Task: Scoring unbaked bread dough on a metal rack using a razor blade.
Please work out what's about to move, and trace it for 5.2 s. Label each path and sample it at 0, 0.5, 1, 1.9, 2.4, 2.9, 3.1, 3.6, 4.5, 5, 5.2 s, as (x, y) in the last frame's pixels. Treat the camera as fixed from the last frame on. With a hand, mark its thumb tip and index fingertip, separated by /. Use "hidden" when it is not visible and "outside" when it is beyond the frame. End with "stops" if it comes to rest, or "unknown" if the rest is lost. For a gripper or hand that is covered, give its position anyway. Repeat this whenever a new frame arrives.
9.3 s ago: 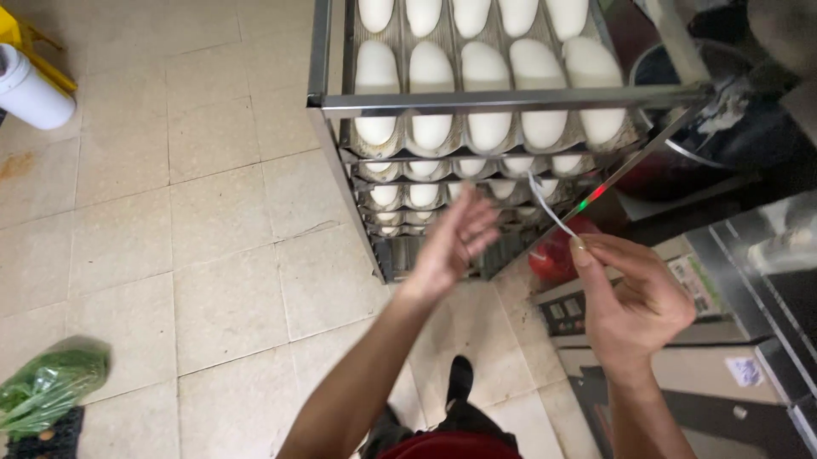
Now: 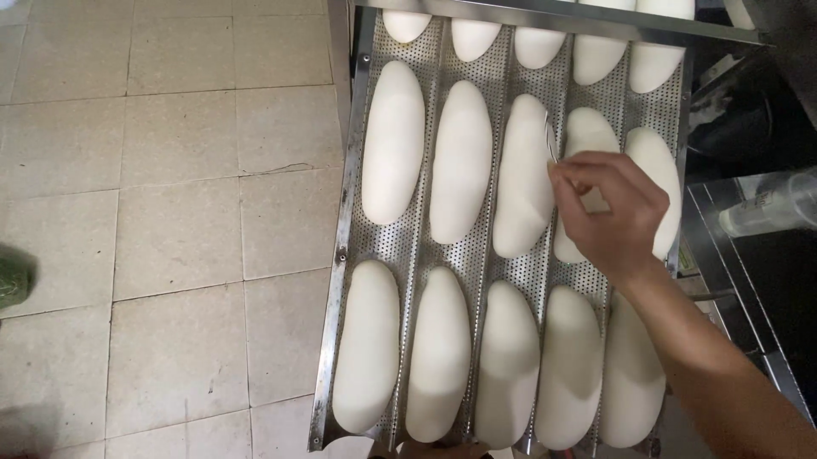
thin razor blade scoring tool: (551, 144) (568, 270) (614, 139) (575, 248) (663, 170) (607, 280) (478, 244) (378, 178) (456, 213) (543, 208) (540, 239)
perforated metal tray of dough loaves: hidden (523, 173) (492, 164) (497, 156) (480, 165) (517, 117) (542, 86) (509, 87) (514, 97) (523, 103) (530, 107)
right hand: (552, 174)/(561, 175) (578, 304)/(590, 305) (612, 164)/(621, 166) (575, 283)/(582, 283) (663, 195)/(673, 195) (612, 331)/(623, 324) (496, 284)/(505, 284) (388, 203)/(395, 202) (462, 261)/(472, 263) (552, 244)/(564, 248) (543, 289)/(553, 291)

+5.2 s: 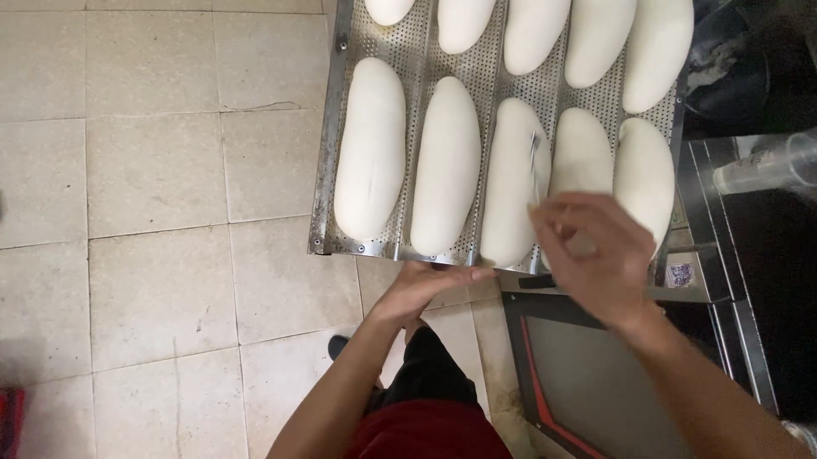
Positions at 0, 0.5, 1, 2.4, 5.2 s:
thin razor blade scoring tool: (534, 173) (625, 159) (655, 254) (630, 157) outside
perforated metal tray of dough loaves: (534, 32) (547, 35) (541, 29) outside hidden
left hand: (474, 274)/(458, 228) (478, 273)/(465, 236) (475, 273)/(462, 238) (465, 7)/(466, 18) unknown
right hand: (533, 224)/(542, 226) (629, 196)/(640, 199) (661, 304)/(673, 302) (642, 186)/(656, 180) (437, 19)/(443, 22)

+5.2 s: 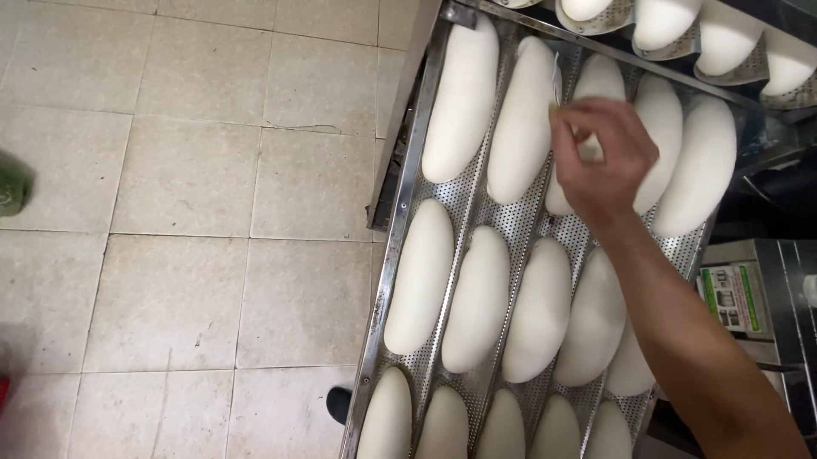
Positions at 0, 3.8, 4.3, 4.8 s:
thin razor blade scoring tool: (557, 84) (522, 157) (574, 174) (595, 261)
right hand: (554, 117)/(562, 121) (517, 192)/(526, 195) (573, 206)/(581, 206) (595, 301)/(605, 307)

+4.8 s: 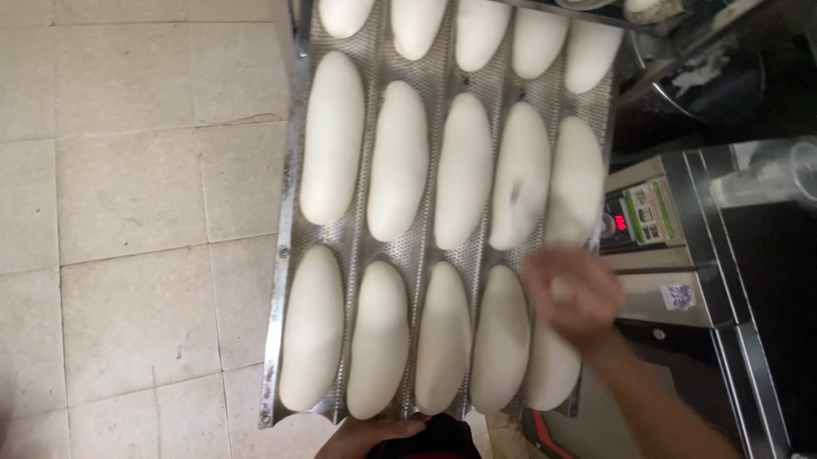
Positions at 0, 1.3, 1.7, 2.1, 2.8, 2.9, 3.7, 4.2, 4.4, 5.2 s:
thin razor blade scoring tool: (517, 223) (576, 321) (414, 249) (344, 196) (417, 217) (416, 255) (482, 378) (555, 257) (587, 360) (679, 386)
perforated metal tray of dough loaves: (462, 176) hidden (491, 108) (484, 99) (483, 108) (485, 105) (486, 112) (486, 120) (488, 119) (491, 125)
right hand: (524, 261)/(533, 266) (585, 344)/(595, 350) (430, 284)/(439, 286) (348, 230)/(356, 232) (423, 255)/(433, 261) (424, 304)/(434, 313) (510, 414)/(507, 408) (557, 308)/(565, 313) (596, 420)/(598, 424) (691, 444)/(705, 445)

